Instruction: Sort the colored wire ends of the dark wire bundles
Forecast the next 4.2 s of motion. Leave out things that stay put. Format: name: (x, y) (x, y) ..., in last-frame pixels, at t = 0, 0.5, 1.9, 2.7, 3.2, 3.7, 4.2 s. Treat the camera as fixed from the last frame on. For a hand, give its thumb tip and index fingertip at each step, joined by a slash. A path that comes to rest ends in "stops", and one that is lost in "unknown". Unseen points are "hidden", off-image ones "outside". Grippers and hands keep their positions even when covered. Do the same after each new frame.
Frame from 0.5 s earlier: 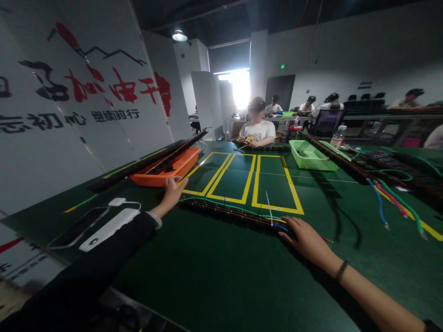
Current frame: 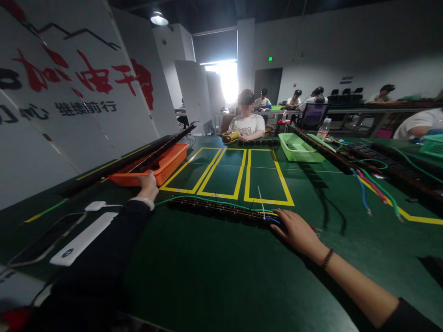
dark wire bundle with colored wire ends and white zip tie: (220, 209) (222, 210) (212, 212) (207, 213) (207, 213) (207, 212) (203, 212)
right hand: (273, 227)/(272, 213) (275, 228)/(274, 210) (271, 235)/(277, 238) (270, 241)/(273, 241) (270, 240)/(272, 241) (269, 237)/(272, 241) (265, 243)/(259, 240)

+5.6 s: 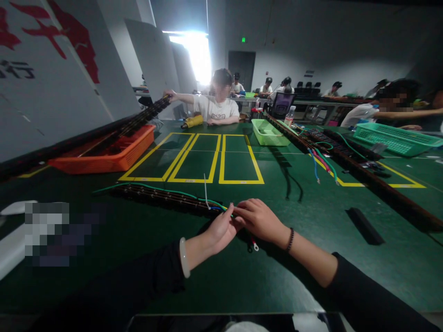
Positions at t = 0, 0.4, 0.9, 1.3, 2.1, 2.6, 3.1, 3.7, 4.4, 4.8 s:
left hand: (235, 205)/(239, 208) (234, 202)/(244, 200) (237, 203)/(245, 208) (236, 206)/(244, 210) (232, 200)/(244, 200) (240, 205)/(247, 206) (240, 207)/(245, 211) (239, 206)/(248, 213) stops
right hand: (238, 219)/(234, 212) (242, 235)/(247, 223) (254, 213)/(253, 212) (254, 198)/(250, 198) (248, 225)/(248, 214) (252, 208)/(247, 207) (247, 207)/(243, 207) (248, 199)/(245, 196) (253, 234)/(251, 219) (257, 214)/(248, 211)

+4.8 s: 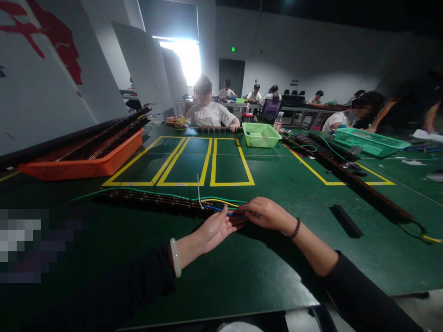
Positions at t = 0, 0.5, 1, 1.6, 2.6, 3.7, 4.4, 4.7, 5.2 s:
left hand: (230, 207)/(239, 211) (230, 207)/(238, 214) (229, 205)/(240, 209) (235, 210)/(242, 222) (234, 211)/(244, 223) (226, 205)/(231, 205) (226, 205)/(234, 208) (227, 205)/(236, 206) (229, 204)/(238, 209)
right hand: (248, 214)/(239, 212) (244, 210)/(239, 208) (238, 221)/(230, 216) (239, 215)/(241, 219) (226, 211)/(230, 206) (226, 214)/(226, 212) (235, 214)/(240, 213) (239, 233)/(242, 226) (248, 207)/(250, 210)

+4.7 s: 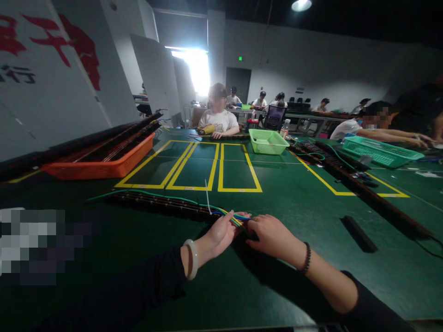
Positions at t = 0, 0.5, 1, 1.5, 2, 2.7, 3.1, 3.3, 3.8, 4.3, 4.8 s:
left hand: (236, 212)/(245, 213) (238, 210)/(248, 216) (237, 212)/(245, 217) (238, 209)/(248, 217) (236, 209)/(247, 218) (235, 211)/(248, 220) (235, 209)/(248, 215) (236, 210)/(251, 217) (236, 209)/(248, 221) (234, 208)/(245, 218) (243, 212)/(253, 228)
right hand: (249, 242)/(251, 234) (258, 214)/(259, 218) (256, 204)/(253, 204) (251, 230)/(252, 223) (252, 214)/(247, 213) (251, 241)/(251, 227) (257, 221)/(249, 215) (260, 217)/(251, 211) (257, 214)/(252, 212) (250, 229)/(244, 214) (250, 220)/(244, 220)

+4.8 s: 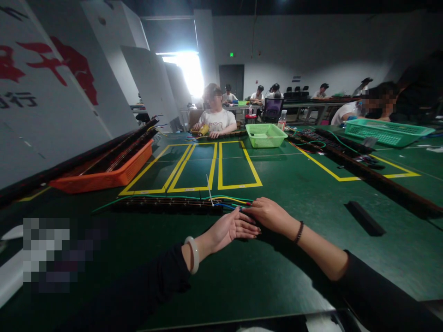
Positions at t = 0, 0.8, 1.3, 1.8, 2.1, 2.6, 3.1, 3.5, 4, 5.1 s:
left hand: (241, 207)/(253, 221) (244, 215)/(254, 226) (244, 215)/(254, 228) (231, 203)/(248, 211) (229, 203)/(241, 204) (231, 204)/(236, 206) (234, 204)/(241, 206) (233, 203)/(242, 204) (233, 201)/(244, 207) (235, 204)/(243, 209)
right hand: (249, 214)/(245, 215) (236, 211)/(232, 192) (231, 211)/(238, 207) (231, 205)/(240, 207) (233, 210)/(237, 212) (232, 217)/(227, 208) (243, 229)/(245, 219) (254, 224)/(244, 211) (255, 202)/(253, 200) (245, 227)/(243, 219)

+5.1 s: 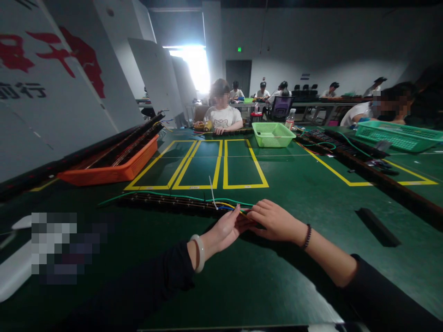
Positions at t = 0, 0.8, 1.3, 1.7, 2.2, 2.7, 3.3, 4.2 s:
left hand: (242, 205)/(250, 211) (243, 208)/(251, 212) (244, 210)/(250, 210) (244, 209)/(250, 211) (243, 208)/(251, 210) (241, 207)/(249, 215) (242, 206)/(250, 212) (251, 215)/(257, 227)
right hand: (251, 230)/(250, 221) (253, 214)/(246, 207) (254, 212)/(250, 208) (261, 206)/(257, 204) (260, 215)/(255, 213) (259, 211)/(253, 209) (254, 224)/(245, 220) (254, 209)/(250, 207)

